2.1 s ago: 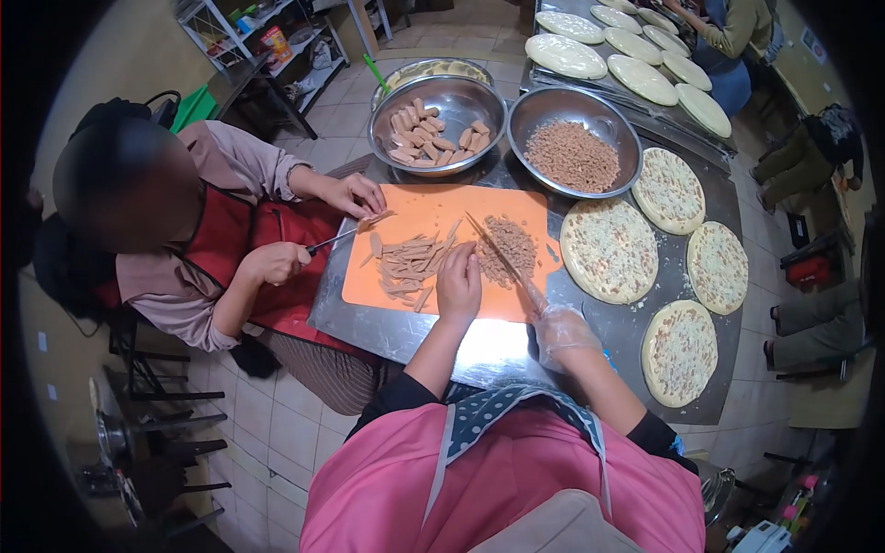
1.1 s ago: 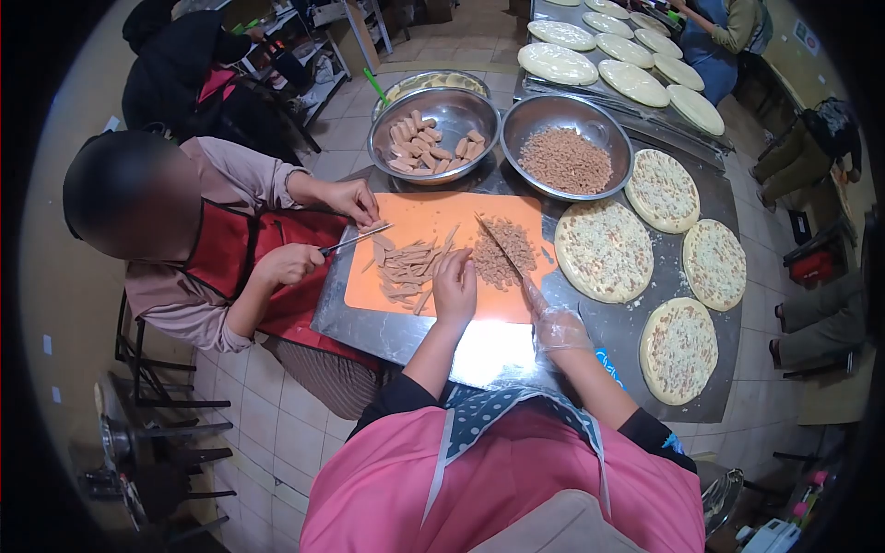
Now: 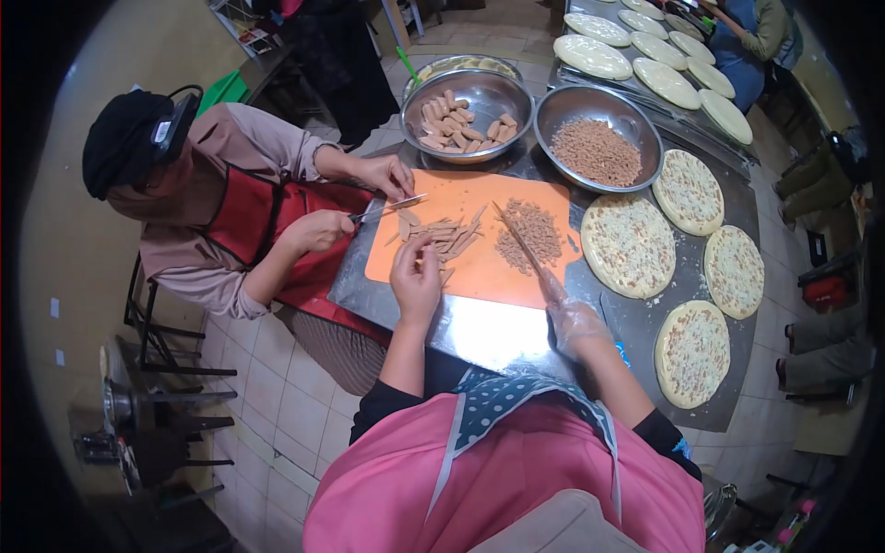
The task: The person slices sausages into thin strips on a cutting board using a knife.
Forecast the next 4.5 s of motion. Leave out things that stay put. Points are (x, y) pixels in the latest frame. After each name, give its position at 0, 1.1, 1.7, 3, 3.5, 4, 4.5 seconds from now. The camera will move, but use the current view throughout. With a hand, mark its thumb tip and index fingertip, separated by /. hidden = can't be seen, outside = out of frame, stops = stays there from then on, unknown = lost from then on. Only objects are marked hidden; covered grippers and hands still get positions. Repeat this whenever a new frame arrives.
long kitchen knife: (528, 256) (530, 260) (531, 259) (541, 267) (533, 267) (529, 262) (532, 274)
bunch of sausage strips: (438, 250) (427, 254) (438, 238) (507, 266) (501, 266) (506, 261) (507, 258)
left hand: (430, 248)/(431, 239) (447, 278)/(443, 263) (465, 244)/(454, 217) (509, 275)/(509, 249) (515, 282)/(506, 255) (516, 272)/(517, 258) (519, 272)/(519, 266)
right hand: (555, 309)/(550, 272) (556, 314)/(555, 280) (559, 313)/(558, 280) (566, 317)/(563, 283) (560, 321)/(557, 287) (558, 316)/(555, 283) (560, 332)/(552, 294)

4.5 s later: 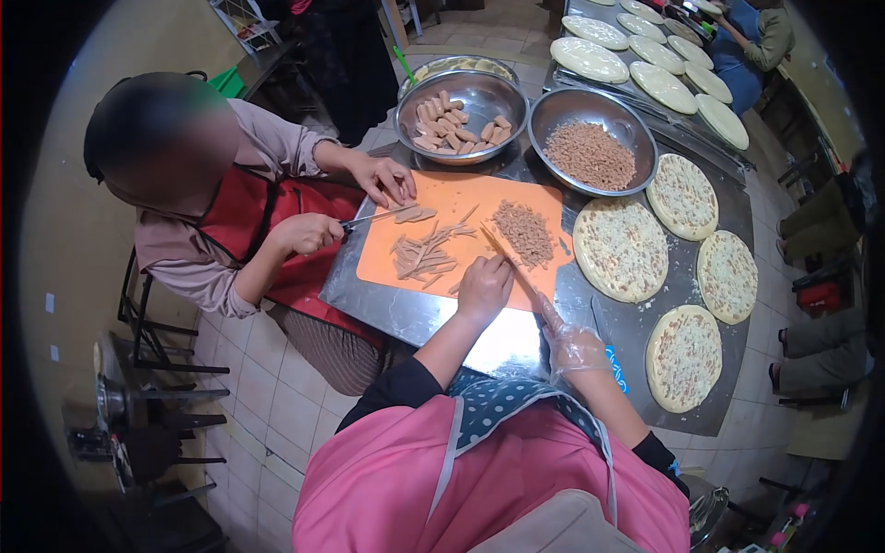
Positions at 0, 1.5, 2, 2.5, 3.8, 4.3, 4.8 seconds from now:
right hand: (550, 335)/(543, 297) (547, 335)/(530, 293) (547, 346)/(534, 302) (545, 341)/(530, 297) (541, 339)/(528, 297) (541, 338)/(526, 297) (545, 344)/(524, 303)

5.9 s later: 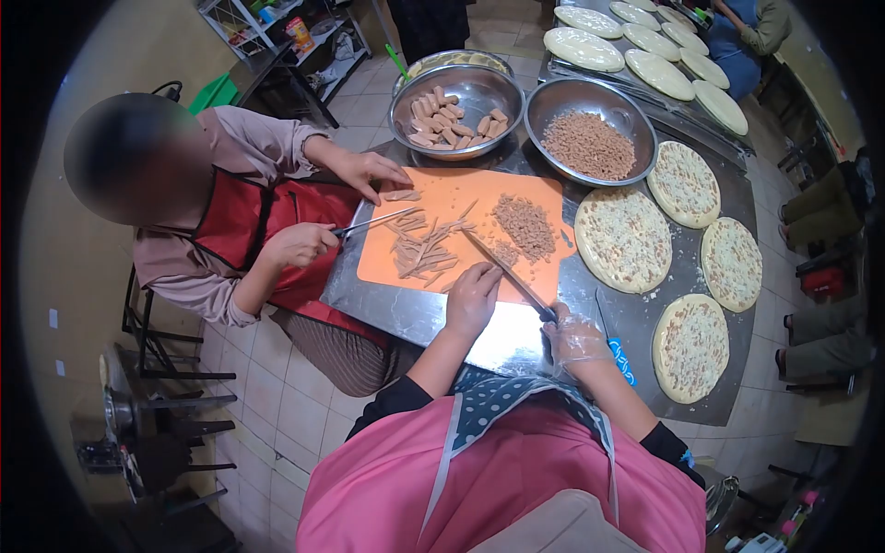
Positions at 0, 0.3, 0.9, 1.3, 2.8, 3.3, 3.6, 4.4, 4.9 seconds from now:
right hand: (547, 326)/(556, 305) (547, 330)/(562, 323) (546, 316)/(561, 312) (541, 329)/(555, 326) (532, 324)/(547, 320) (532, 328)/(547, 324) (532, 327)/(548, 323) (540, 318)/(557, 312) (537, 309)/(551, 308)

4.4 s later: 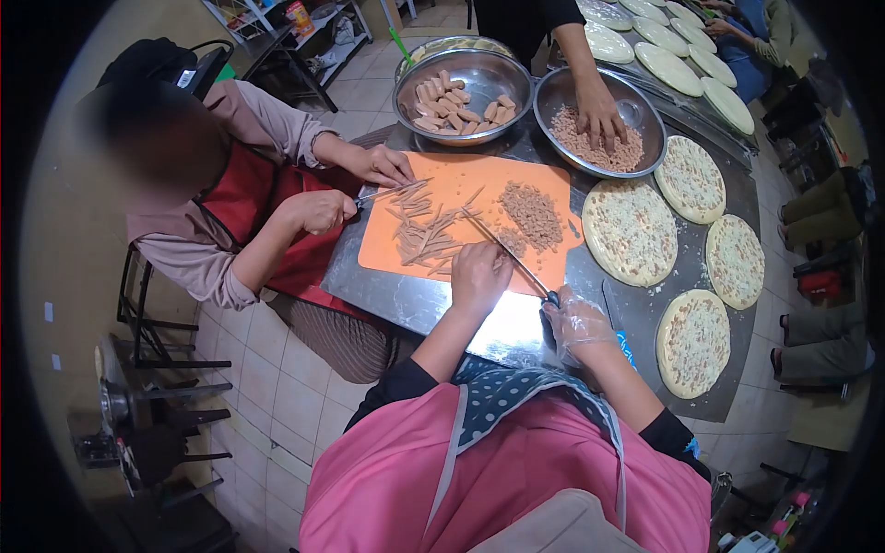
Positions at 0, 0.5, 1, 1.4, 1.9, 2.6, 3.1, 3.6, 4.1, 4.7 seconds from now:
long kitchen knife: (514, 260) (508, 255) (522, 246) (520, 251) (512, 241) (511, 264) (516, 256) (519, 262) (512, 259) (510, 265)
bunch of sausage strips: (498, 246) (496, 246) (494, 251) (500, 249) (502, 246) (495, 265) (496, 262) (501, 250) (500, 251) (495, 253)
left hand: (506, 260)/(499, 255) (505, 259)/(502, 254) (488, 243)/(486, 236) (498, 238)/(491, 231) (492, 239)/(494, 234) (498, 281)/(491, 259) (500, 272)/(495, 260) (509, 261)/(506, 255) (507, 263)/(504, 257) (502, 265)/(500, 262)
right hand: (547, 308)/(563, 303) (544, 299)/(557, 298) (554, 290)/(570, 287) (555, 296)/(570, 293) (542, 289)/(555, 289) (543, 306)/(560, 305) (546, 299)/(560, 295) (556, 309)/(569, 304) (547, 308)/(560, 307) (543, 313)/(558, 310)

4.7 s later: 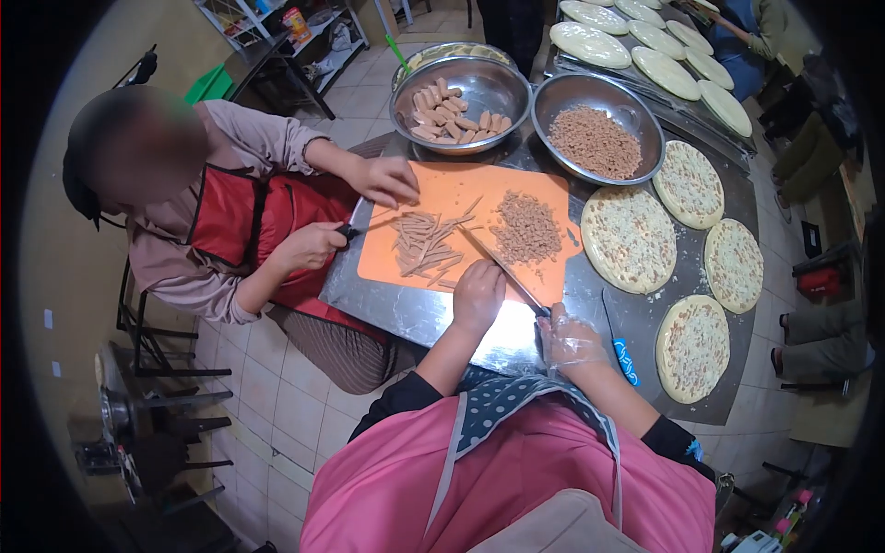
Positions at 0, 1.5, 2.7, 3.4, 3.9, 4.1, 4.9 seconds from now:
long kitchen knife: (509, 275) (518, 283) (508, 284) (513, 285) (526, 293) (529, 291) (510, 289)
right hand: (543, 323)/(558, 320) (554, 330)/(567, 325) (548, 329)/(565, 325) (554, 332)/(568, 326) (569, 338)/(583, 334) (572, 338)/(587, 335) (549, 339)/(562, 336)

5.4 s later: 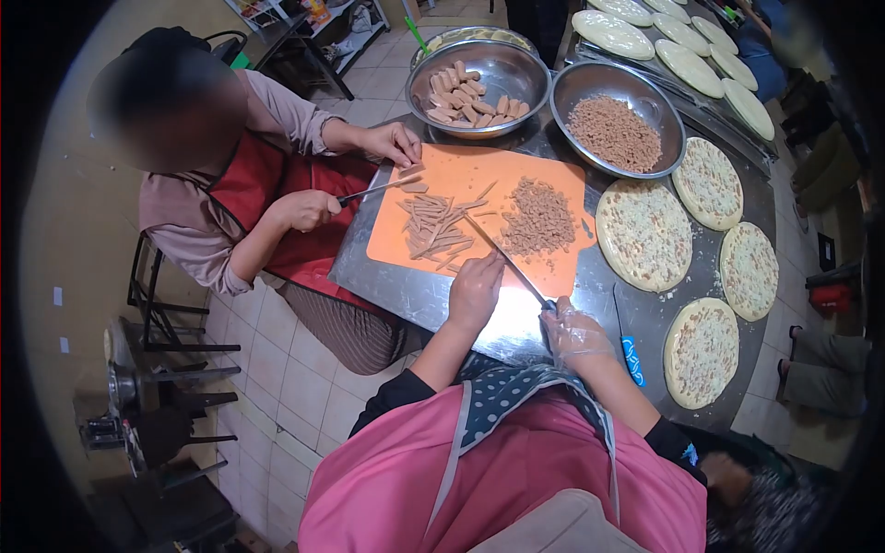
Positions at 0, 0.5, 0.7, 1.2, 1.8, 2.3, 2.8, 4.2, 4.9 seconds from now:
left hand: (501, 271)/(501, 259) (506, 262)/(503, 257) (505, 261)/(501, 256) (501, 265)/(498, 262) (500, 266)/(497, 263) (511, 256)/(508, 253) (508, 261)/(507, 259) stops

